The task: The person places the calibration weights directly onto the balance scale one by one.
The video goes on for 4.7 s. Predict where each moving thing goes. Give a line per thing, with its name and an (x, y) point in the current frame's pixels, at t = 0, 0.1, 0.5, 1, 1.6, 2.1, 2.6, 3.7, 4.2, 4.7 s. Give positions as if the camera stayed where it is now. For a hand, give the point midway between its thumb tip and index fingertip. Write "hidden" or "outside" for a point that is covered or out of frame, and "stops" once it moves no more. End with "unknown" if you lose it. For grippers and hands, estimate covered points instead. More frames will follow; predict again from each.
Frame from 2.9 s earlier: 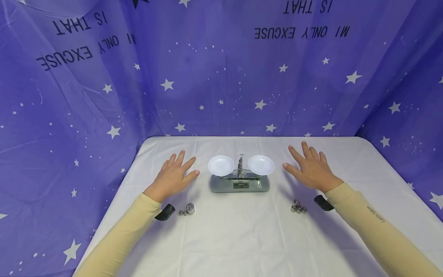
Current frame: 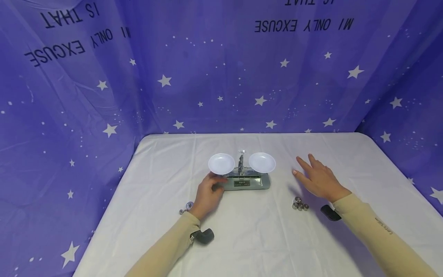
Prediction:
medium steel calibration weight: (306, 207) (306, 207) (306, 207) (306, 207) (306, 207) (306, 207) (306, 207) (306, 204) (300, 178) (278, 159)
right hand: (295, 166) (296, 167) (302, 174) (307, 184) (306, 197) (305, 205) (304, 206) (307, 203) (301, 177) (279, 158)

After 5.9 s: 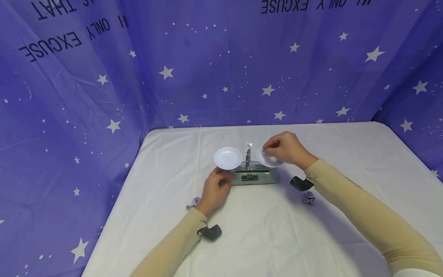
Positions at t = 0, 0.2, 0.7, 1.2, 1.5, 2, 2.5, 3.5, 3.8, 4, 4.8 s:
right hand: (264, 151) (263, 150) (263, 152) (262, 152) (264, 152) (295, 157) (327, 173) (318, 185) (314, 188) (311, 192) (307, 194)

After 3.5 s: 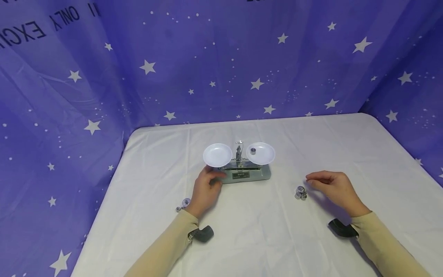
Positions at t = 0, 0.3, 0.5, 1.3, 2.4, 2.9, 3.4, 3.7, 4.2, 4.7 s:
large steel calibration weight: (300, 190) (300, 190) (300, 190) (299, 191) (299, 186) (291, 171) (285, 154) (278, 147) (263, 146) (259, 146)
right hand: (309, 181) (306, 184) (303, 187) (299, 190) (301, 183) (292, 170) (287, 153) (279, 146) (264, 144) (260, 144)

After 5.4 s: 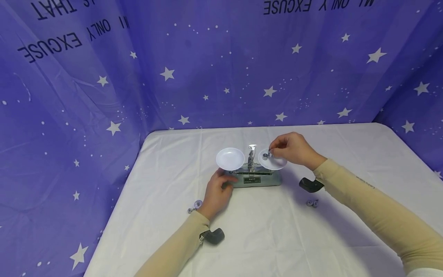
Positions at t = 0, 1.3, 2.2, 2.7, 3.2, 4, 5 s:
right hand: (272, 152) (276, 150) (319, 153) (330, 165) (329, 180) (321, 195) (317, 202)

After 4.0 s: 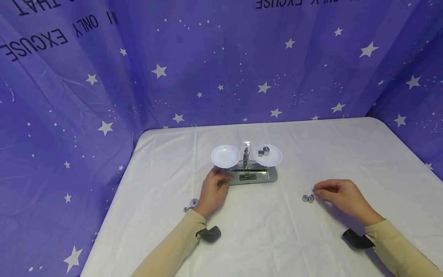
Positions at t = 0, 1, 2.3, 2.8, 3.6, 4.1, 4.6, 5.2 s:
small steel calibration weight: (312, 196) (311, 196) (309, 195) (311, 192) (308, 186) (308, 183) (301, 171) (291, 155)
right hand: (316, 191) (312, 198) (311, 196) (313, 192) (310, 185) (308, 182) (303, 170) (291, 153)

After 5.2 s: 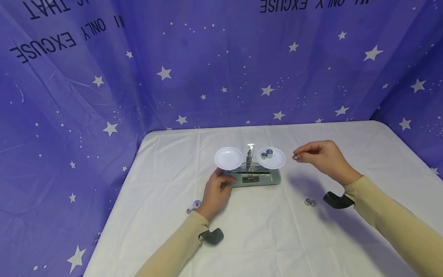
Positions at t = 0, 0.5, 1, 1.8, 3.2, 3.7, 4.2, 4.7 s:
small steel calibration weight: (295, 158) (281, 152) (276, 151) (273, 153) stops
right hand: (295, 156) (281, 150) (276, 150) (275, 152) (293, 153) (323, 167) (335, 181) (326, 195)

